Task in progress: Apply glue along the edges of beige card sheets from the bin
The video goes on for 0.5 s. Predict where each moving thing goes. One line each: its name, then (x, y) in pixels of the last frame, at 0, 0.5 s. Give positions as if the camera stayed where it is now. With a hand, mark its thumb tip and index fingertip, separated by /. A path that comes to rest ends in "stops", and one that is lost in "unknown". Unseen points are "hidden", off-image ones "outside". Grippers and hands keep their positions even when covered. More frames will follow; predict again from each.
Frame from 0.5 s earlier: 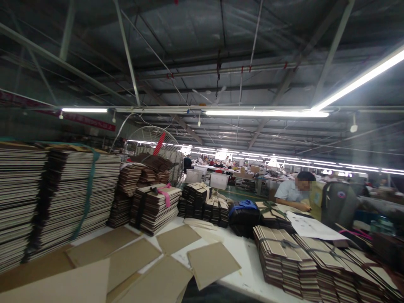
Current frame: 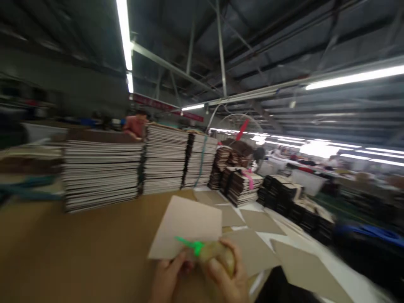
glue bottle with green nozzle: (215, 255) (199, 263)
right hand: (211, 264)/(217, 246) (196, 269)/(204, 250)

